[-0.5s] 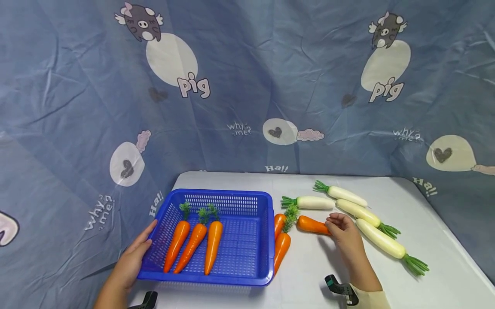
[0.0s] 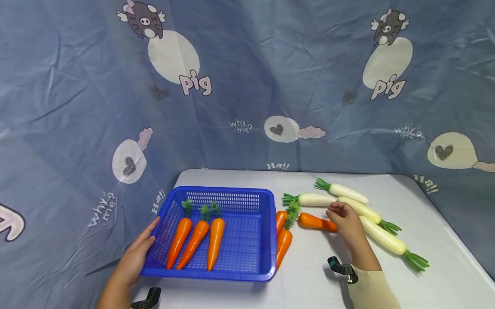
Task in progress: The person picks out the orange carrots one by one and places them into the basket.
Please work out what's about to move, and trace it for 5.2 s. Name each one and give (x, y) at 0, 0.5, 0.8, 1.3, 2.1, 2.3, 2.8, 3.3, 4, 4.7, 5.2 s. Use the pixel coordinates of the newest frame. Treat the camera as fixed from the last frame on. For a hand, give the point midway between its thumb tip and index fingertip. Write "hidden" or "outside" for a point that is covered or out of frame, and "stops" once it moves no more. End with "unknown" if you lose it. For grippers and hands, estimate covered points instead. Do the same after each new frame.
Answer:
right hand: (322, 208) (319, 211) (319, 216) (318, 223) (316, 230) (316, 230) (318, 230) (319, 228) (321, 226) stops

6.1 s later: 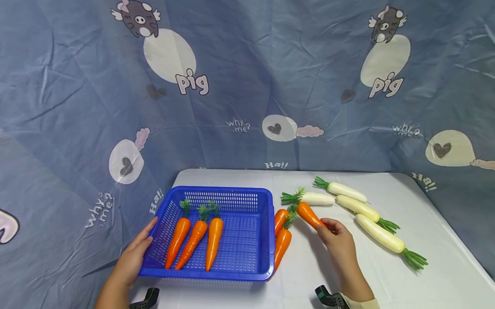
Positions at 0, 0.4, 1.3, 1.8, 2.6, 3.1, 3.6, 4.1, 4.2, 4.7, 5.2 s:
orange carrot with green top: (310, 217) (307, 216) (291, 211) (280, 212) (268, 213) (259, 213) (252, 211) (244, 210) (242, 210) (240, 213) (237, 222)
right hand: (314, 223) (310, 222) (295, 218) (283, 219) (273, 219) (264, 219) (257, 216) (247, 214) (245, 215) (240, 217) (235, 224)

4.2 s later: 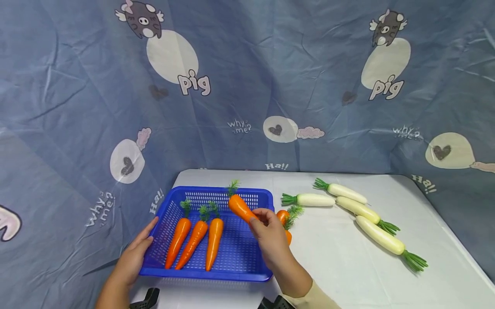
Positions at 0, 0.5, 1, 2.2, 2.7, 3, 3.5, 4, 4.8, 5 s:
orange carrot with green top: (243, 210) (241, 214) (238, 223) (231, 238) stops
right hand: (246, 215) (241, 217) (235, 225) (227, 234) (225, 235) (224, 234) (225, 229) (231, 222) (245, 221) (249, 220)

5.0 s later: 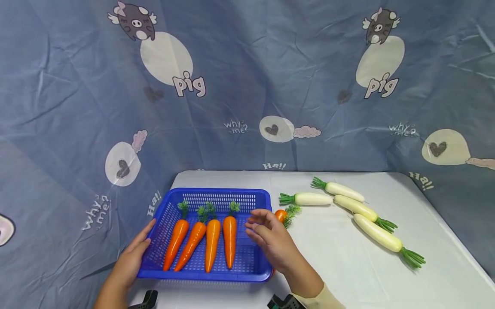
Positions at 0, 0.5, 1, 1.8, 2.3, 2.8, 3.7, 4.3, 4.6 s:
right hand: (247, 220) (261, 217) (272, 219) (281, 226) (280, 232) (278, 231) (275, 236) stops

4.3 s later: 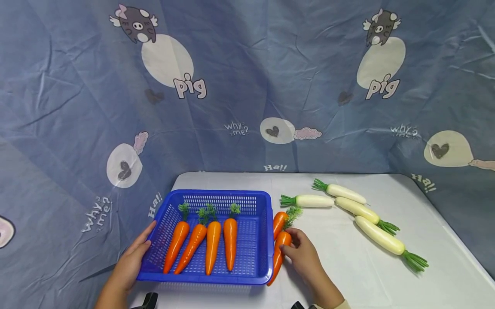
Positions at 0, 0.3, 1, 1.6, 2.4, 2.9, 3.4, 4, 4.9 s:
orange carrot with green top: (280, 251) (280, 251) (280, 253) (282, 253) (284, 250) (285, 249) (285, 248) (286, 247) (289, 243)
right hand: (277, 238) (277, 238) (277, 240) (280, 238) (283, 237) (285, 234) (286, 233) (287, 231) (291, 226)

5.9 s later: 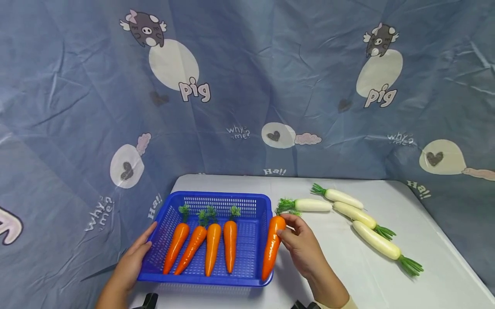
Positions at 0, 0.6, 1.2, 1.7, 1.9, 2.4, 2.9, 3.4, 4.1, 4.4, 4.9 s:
orange carrot with green top: (273, 242) (262, 244) (252, 245) (247, 244) (245, 243) (237, 241) (235, 240) (234, 241) (248, 247) stops
right hand: (273, 224) (261, 225) (250, 224) (244, 222) (242, 221) (233, 221) stops

